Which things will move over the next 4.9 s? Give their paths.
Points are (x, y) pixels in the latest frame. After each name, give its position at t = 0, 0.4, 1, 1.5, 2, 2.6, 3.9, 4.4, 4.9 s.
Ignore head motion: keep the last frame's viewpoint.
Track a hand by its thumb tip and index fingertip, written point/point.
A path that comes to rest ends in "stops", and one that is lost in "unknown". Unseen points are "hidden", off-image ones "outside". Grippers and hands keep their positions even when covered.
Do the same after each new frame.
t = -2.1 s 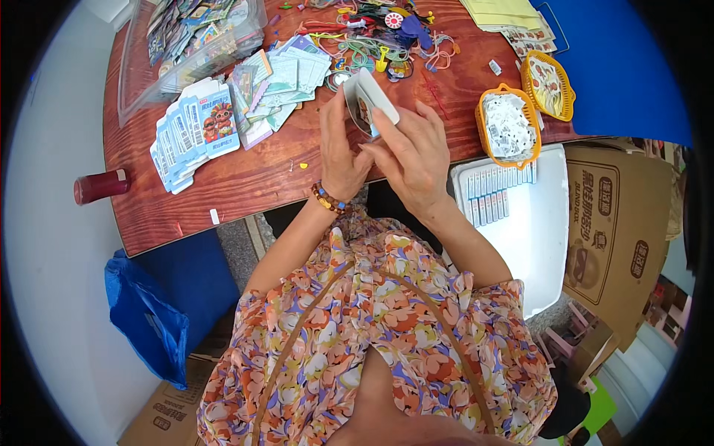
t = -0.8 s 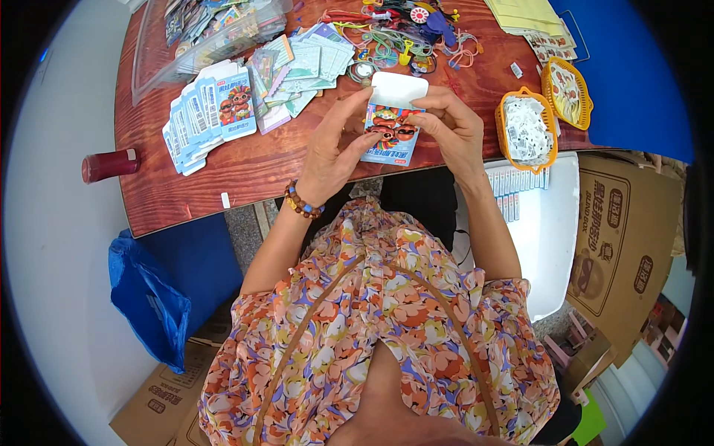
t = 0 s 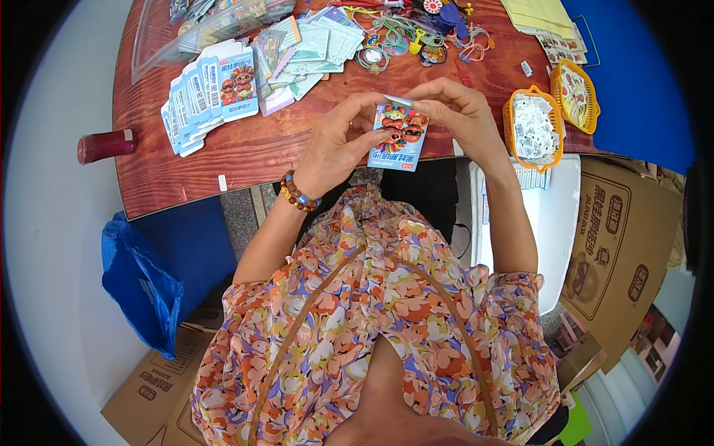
blue cartoon carton: (398, 135) (394, 140) (386, 147) (388, 151) (372, 138) (296, 143) (517, 199) hidden hidden
left hand: (388, 135)/(385, 101) (385, 139)/(371, 99) (379, 144)/(377, 106) (378, 145)/(383, 110) (360, 136)/(357, 105) (291, 156)/(266, 121) (416, 204)/(426, 181) (387, 209)/(393, 190) (260, 102)/(210, 78)
right hand: (422, 106)/(410, 100) (414, 116)/(402, 106) (410, 138)/(398, 119) (414, 140)/(404, 124) (386, 139)/(383, 103) (385, 129)/(377, 117) (522, 199)/(526, 195) (511, 202)/(512, 197) (541, 201)/(548, 193)

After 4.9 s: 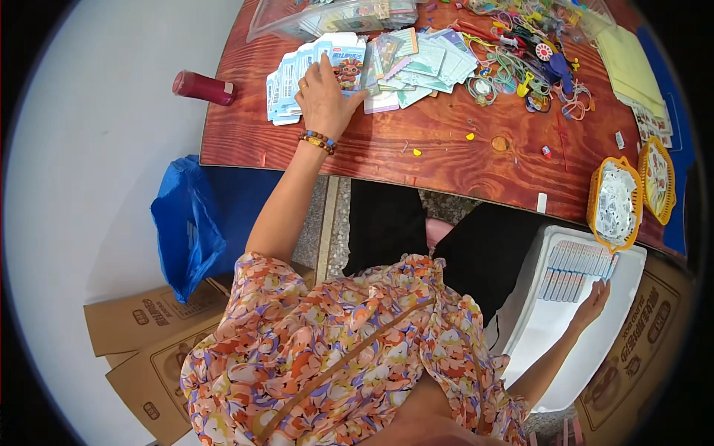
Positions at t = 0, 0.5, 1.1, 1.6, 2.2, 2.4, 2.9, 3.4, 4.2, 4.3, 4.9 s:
blue cartoon carton: (347, 69) (340, 70) (418, 110) (395, 80) (449, 141) (446, 132) (461, 145) (455, 168) (460, 181) (461, 181) (462, 190)
blue cartoon carton: hidden hidden hidden (449, 118) (414, 109) stops
left hand: (362, 95)/(321, 57) (353, 97)/(306, 58) (408, 132)/(403, 79) (404, 107)/(380, 57) (445, 168)/(434, 103) (444, 161)/(430, 105) (456, 154)/(441, 112) (449, 170)/(450, 126) (456, 186)/(455, 143) (458, 188)/(457, 144) (459, 194)/(455, 147)
right hand: (599, 286)/(607, 279) (594, 230)/(606, 209) (451, 103)/(453, 97) (464, 108)/(464, 101) (474, 130)/(469, 130) (477, 127)/(473, 120) (483, 140)/(485, 116) (478, 159)/(476, 147) (492, 137)/(487, 142) (489, 145)/(484, 150) (488, 164)/(480, 152)

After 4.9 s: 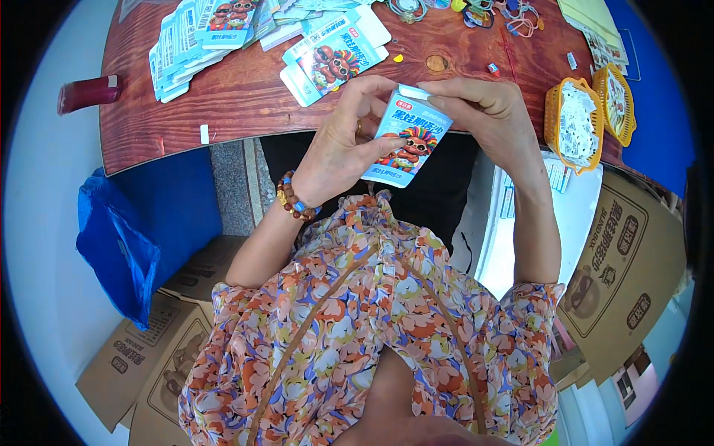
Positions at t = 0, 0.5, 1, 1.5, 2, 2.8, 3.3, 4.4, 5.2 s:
blue cartoon carton: (407, 138) (403, 140) (405, 149) (411, 149) (411, 154) (333, 89) (336, 91) (331, 67) (357, 74)
pale green card: hidden hidden hidden hidden hidden hidden hidden (419, 1) (390, 63)
left hand: (403, 143)/(391, 88) (401, 143)/(392, 84) (402, 137)/(400, 97) (408, 142)/(407, 100) (402, 136)/(404, 107) (376, 124)/(318, 56) (359, 127)/(311, 73) (344, 102)/(302, 51) (366, 106)/(333, 38)
right hand: (436, 104)/(424, 89) (433, 126)/(419, 101) (432, 129)/(421, 103) (439, 128)/(431, 105) (436, 126)/(426, 112) (399, 63)/(387, 62) (441, 46)/(451, 45) outside (410, 45)/(400, 24)

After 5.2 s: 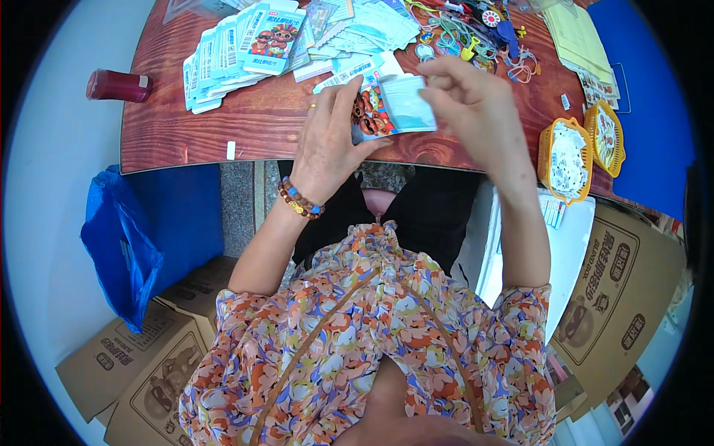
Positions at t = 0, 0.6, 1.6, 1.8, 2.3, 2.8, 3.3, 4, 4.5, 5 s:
blue cartoon carton: (377, 110) (370, 115) (401, 105) (399, 107) (389, 103) (418, 108) (444, 129) (461, 144) stops
left hand: (382, 140)/(361, 76) (383, 146)/(348, 91) (402, 138)/(378, 80) (401, 139)/(374, 83) (393, 135)/(364, 80) (418, 142)/(394, 85) (441, 163)/(432, 102) (453, 175)/(458, 112) (452, 179)/(457, 116) (450, 179)/(455, 119)
right hand: (425, 89)/(418, 69) (442, 80)/(448, 71) (448, 89)/(439, 74) (451, 58)/(448, 48) (434, 55)/(440, 49) (451, 94)/(453, 80) (570, 157)/(573, 150) (582, 153)/(579, 151) (588, 158)/(586, 147) (586, 157)/(583, 146)

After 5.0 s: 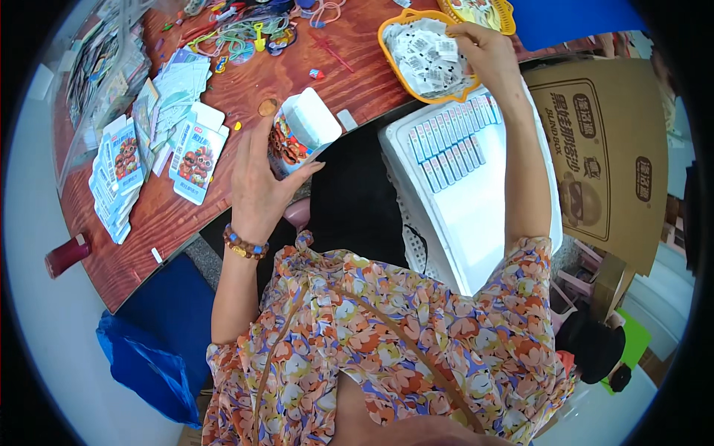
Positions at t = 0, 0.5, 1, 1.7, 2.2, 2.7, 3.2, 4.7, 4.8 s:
blue cartoon carton: (299, 134) (298, 136) (309, 128) (332, 113) (332, 105) (309, 110) (287, 122) (277, 115) (287, 111)
small white sachet: (445, 49) (436, 50) (439, 42) (429, 40) (344, 82) hidden hidden hidden hidden
left hand: (315, 166)/(272, 114) (314, 166)/(271, 115) (322, 161)/(279, 109) (340, 149)/(302, 98) (339, 138)/(302, 90) (326, 140)/(281, 95) (311, 148)/(261, 106) (305, 139)/(250, 105) (308, 136)/(256, 104)
right hand: (460, 36)/(451, 27) (437, 50)/(436, 42) (445, 32)/(445, 38) (439, 35)/(434, 33) (371, 74)/(371, 71) (440, 19)/(439, 12) outside (307, 122)/(302, 99) (297, 134)/(295, 104)

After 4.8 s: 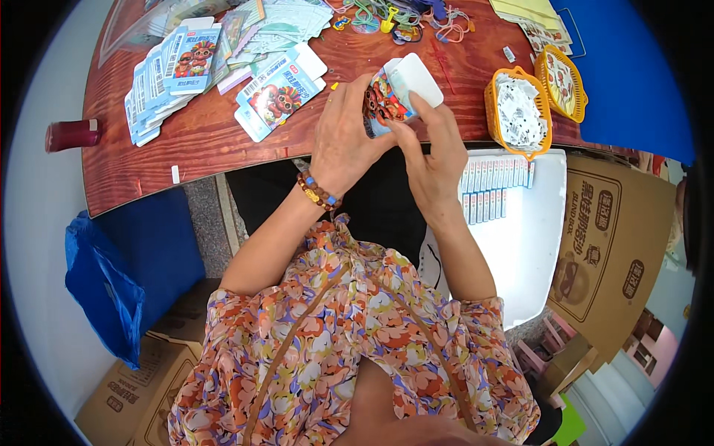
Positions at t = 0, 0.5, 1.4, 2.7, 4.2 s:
blue cartoon carton: (396, 97) (390, 118) (384, 145) (381, 163) (392, 168)
left hand: (397, 128)/(370, 76) (373, 130)/(356, 88) (366, 146)/(367, 109) (371, 160)/(362, 122) (378, 158)/(383, 130)
right hand: (397, 122)/(413, 96) (413, 118)/(409, 100) (412, 116)/(402, 106) (404, 145)/(397, 129) (415, 152)/(409, 133)

